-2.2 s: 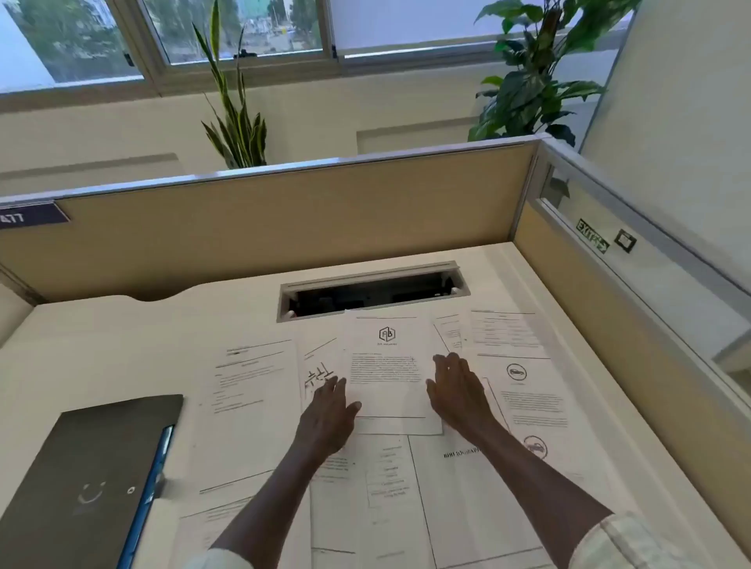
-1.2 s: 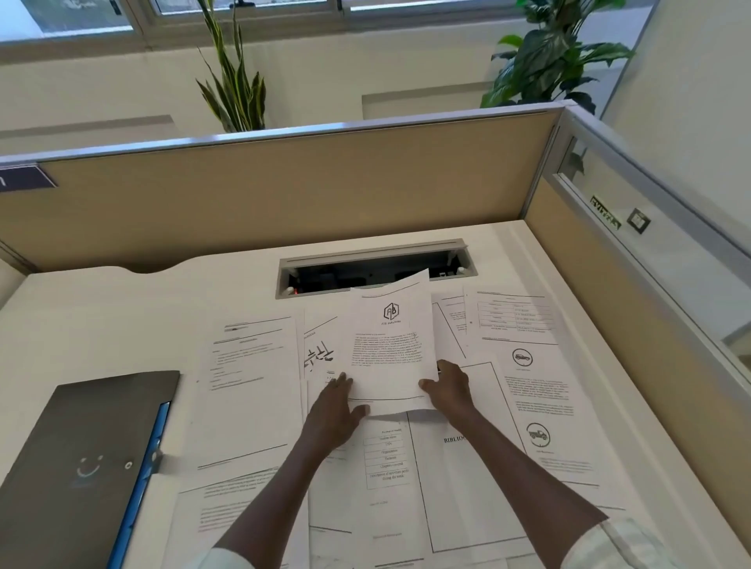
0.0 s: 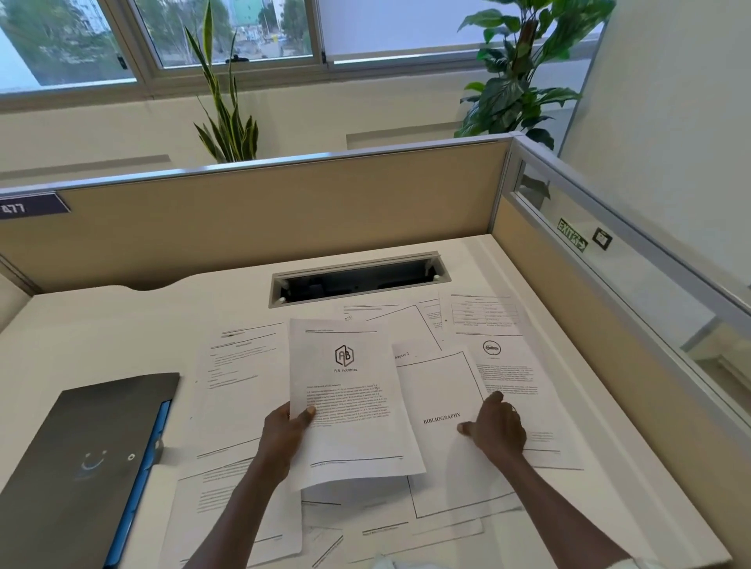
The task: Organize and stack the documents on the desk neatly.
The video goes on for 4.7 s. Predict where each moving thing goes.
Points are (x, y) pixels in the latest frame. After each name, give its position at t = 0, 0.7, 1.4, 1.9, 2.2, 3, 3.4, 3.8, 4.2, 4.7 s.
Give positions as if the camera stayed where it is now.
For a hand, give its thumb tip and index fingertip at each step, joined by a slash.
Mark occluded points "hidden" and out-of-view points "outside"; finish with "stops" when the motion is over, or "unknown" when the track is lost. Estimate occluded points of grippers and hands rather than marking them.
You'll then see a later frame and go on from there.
sheet with hexagonal logo: (350, 400) (341, 394) (336, 379) (309, 360) hidden hidden hidden hidden hidden hidden
bordered bibliography sheets: (444, 425) (422, 398) (417, 326) (389, 292) (375, 348) (365, 351) (369, 350) (370, 353) (366, 347) (354, 354)
left hand: (313, 411)/(317, 404) (305, 406)/(308, 400) (298, 390)/(300, 383) (303, 375)/(309, 368) (327, 375)/(333, 354) (330, 340)/(321, 330) (336, 355)/(329, 345) (332, 368)/(333, 360) (322, 361)/(331, 351) (315, 370)/(321, 362)
right hand: (463, 426)/(493, 409) (446, 384)/(457, 378) (446, 318)/(451, 305) (442, 275)/(447, 279) (415, 337)/(425, 336) (396, 351)/(410, 326) (395, 363)/(415, 334) (405, 368)/(412, 350) (443, 353)/(464, 345) (502, 395)/(553, 388)

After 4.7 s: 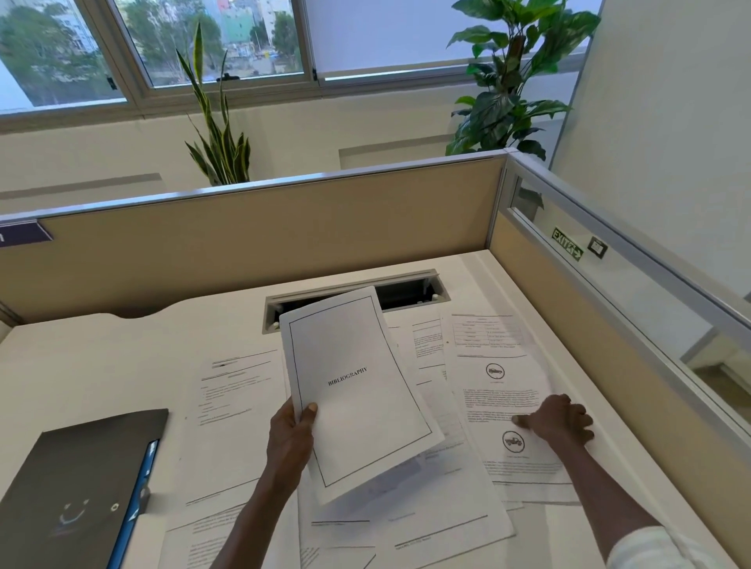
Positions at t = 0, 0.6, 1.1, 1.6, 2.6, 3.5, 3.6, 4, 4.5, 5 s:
bordered bibliography sheets: (352, 385) (346, 383) (347, 378) (325, 374) hidden hidden hidden hidden hidden hidden
sheets with round vehicle icons: (505, 402) (506, 399) (504, 341) hidden (263, 454) (327, 447) (326, 444) (336, 399) (326, 373) (320, 372)
annexure sheets with table: (434, 481) (434, 481) (434, 481) (434, 481) (434, 481) (434, 481) (434, 481) (434, 481) (422, 472) (424, 443)
left hand: (312, 406)/(317, 396) (305, 406)/(312, 399) (306, 399)/(311, 386) (327, 382)/(335, 373) (335, 359)/(331, 353) (338, 399)/(337, 385) (333, 395)/(337, 386) (311, 391)/(316, 385) (296, 389)/(301, 386) (292, 390)/(295, 387)
right hand: (509, 424)/(561, 415) (539, 403)/(550, 406) (546, 323)/(553, 330) (460, 335)/(468, 336) (407, 351)/(418, 338) (409, 397)/(414, 375) (411, 392)/(413, 377) (416, 394)/(428, 396) (448, 437)/(483, 416) (468, 420)/(478, 409)

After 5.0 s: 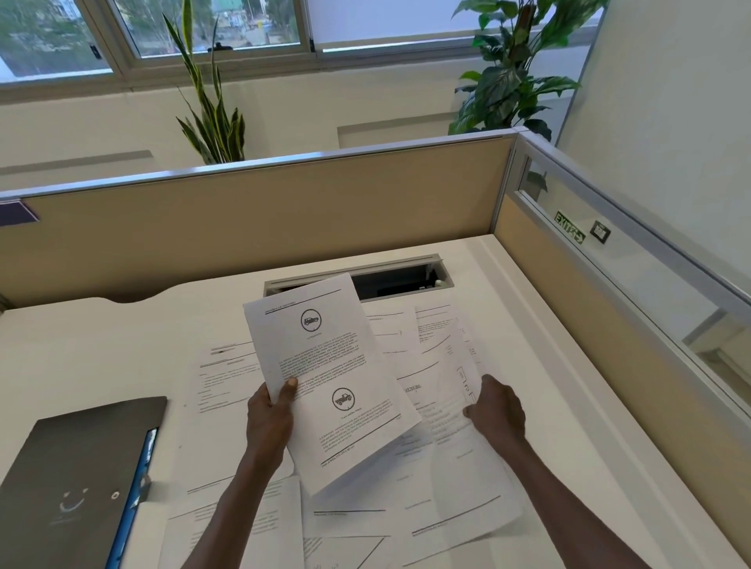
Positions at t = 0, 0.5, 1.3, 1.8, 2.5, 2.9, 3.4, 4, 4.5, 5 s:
annexure sheets with table: (437, 440) (479, 373) (385, 441) (391, 397) (406, 415) (347, 390) (288, 379) (283, 359) (272, 361) (243, 365)
sheets with paragraph and sketches: (349, 499) (349, 499) (349, 499) (349, 499) (349, 499) (349, 499) (349, 499) (354, 420) (347, 415) (327, 385)
left hand: (294, 379)/(297, 376) (298, 376)/(303, 373) (332, 386)/(345, 392) (339, 373)/(332, 358) (357, 407)/(340, 390) (335, 401)/(331, 394) (279, 393)/(283, 381) (270, 386)/(269, 374) (262, 385)/(262, 374) (235, 382)/(231, 377)
right hand: (473, 409)/(484, 399) (500, 318)/(512, 307) (414, 375)/(421, 353) (412, 351)/(420, 335) (403, 392)/(408, 371) (399, 401)/(403, 378) (412, 377)/(419, 383) (395, 389)/(426, 373) (394, 399)/(417, 381) (420, 352)/(423, 354)

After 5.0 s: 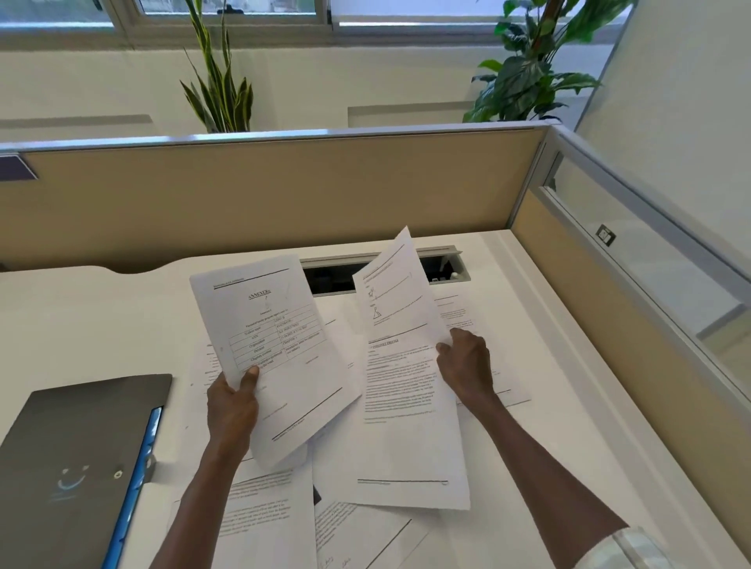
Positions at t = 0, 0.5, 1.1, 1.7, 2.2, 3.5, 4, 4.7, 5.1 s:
annexure sheets with table: (277, 350) (297, 345) (299, 293) hidden hidden hidden hidden hidden hidden
sheets with paragraph and sketches: (402, 381) (413, 330) (367, 366) (373, 309) (372, 352) (367, 358) (346, 365) (334, 367) (308, 353)
sheet of dense text: (467, 325) (467, 325) (467, 325) (467, 325) (467, 325) (467, 325) (451, 355) (448, 310) (389, 306)
left hand: (253, 366)/(247, 360) (279, 354)/(279, 347) (333, 373)/(333, 377) (328, 318)/(327, 306) (348, 339)/(337, 322) (335, 367)/(337, 355) (316, 374)/(315, 364) (306, 369)/(305, 361) (322, 372)/(322, 363)
right hand: (446, 346)/(448, 349) (471, 279)/(479, 289) (405, 341)/(408, 329) (414, 305)/(421, 296) (403, 325)/(417, 307) (431, 351)/(435, 355) (471, 381)/(515, 368) (477, 336)/(493, 331) (428, 337)/(445, 324)

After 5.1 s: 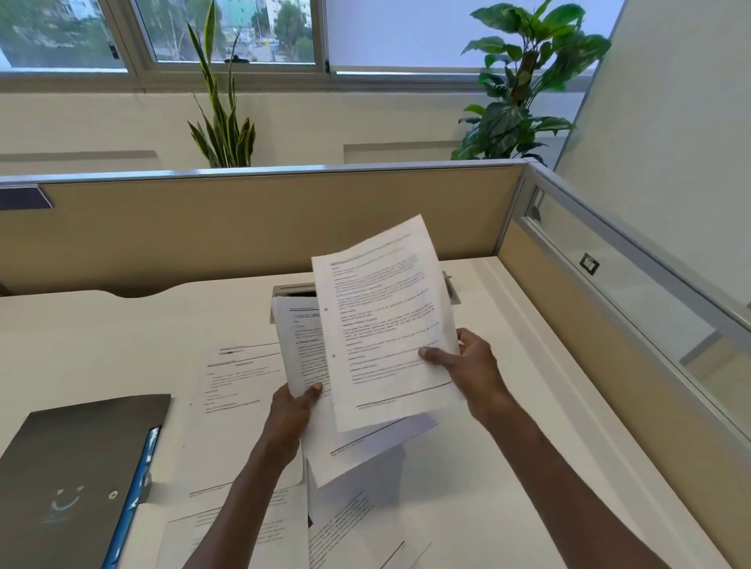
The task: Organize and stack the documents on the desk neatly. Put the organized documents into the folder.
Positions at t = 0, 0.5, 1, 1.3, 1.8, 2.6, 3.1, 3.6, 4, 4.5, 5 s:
sheet of dense text: (383, 323) (393, 368) (396, 365) (401, 354) (390, 356) (481, 369) (460, 369) stops
overlapping sheets with sparse text: (231, 436) (231, 436) (231, 436) (231, 436) (231, 436) (231, 436) (252, 442) (306, 437) (313, 435) (320, 427) (313, 391)
sheet with dark photo: (349, 513) (349, 513) (349, 513) (349, 513) (349, 513) (349, 513) (349, 513) (386, 492) (348, 502) stops
left hand: (319, 388)/(320, 380) (334, 388)/(341, 381) (347, 351)/(362, 352) (363, 380)/(355, 358) (362, 397)/(355, 387) (293, 420)/(291, 413) (274, 457)/(257, 440) (305, 441)/(285, 423) (285, 459)/(245, 451) (280, 445)/(235, 446) (290, 397)/(284, 388)
right hand: (419, 351)/(436, 340) (415, 371)/(435, 365) (421, 364)/(428, 352) (417, 366)/(427, 354) (422, 407)/(425, 401) (530, 398)/(543, 397) (479, 399)/(488, 386) (369, 446)/(387, 428) (351, 436)/(365, 437) (364, 420)/(367, 420) (372, 407)/(371, 392)

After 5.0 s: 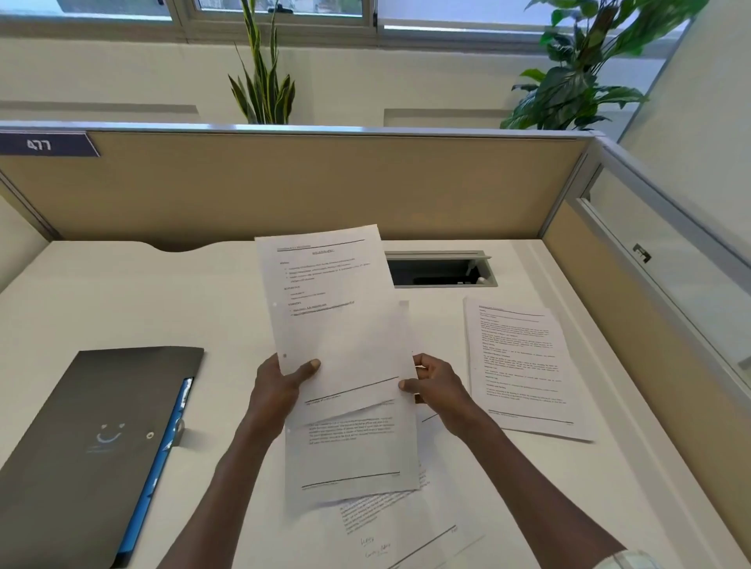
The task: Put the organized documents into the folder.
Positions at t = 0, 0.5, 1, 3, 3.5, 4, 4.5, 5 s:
overlapping sheets with sparse text: (345, 364) (352, 293) (365, 333) (302, 351) hidden hidden hidden hidden
sheet with dark photo: (387, 510) (387, 510) (387, 510) (430, 376) (353, 363) (359, 373) (331, 351) (269, 307)
left hand: (318, 365)/(313, 355) (333, 334)/(315, 331) (339, 348)/(324, 333) (272, 357)/(269, 353) unknown
right hand: (399, 383)/(399, 368) (408, 322)/(413, 310) (394, 345)/(409, 326) (462, 283)/(461, 278) (408, 284)/(410, 284) (396, 351)/(400, 343) (371, 352)/(375, 340) (360, 377)/(400, 359)

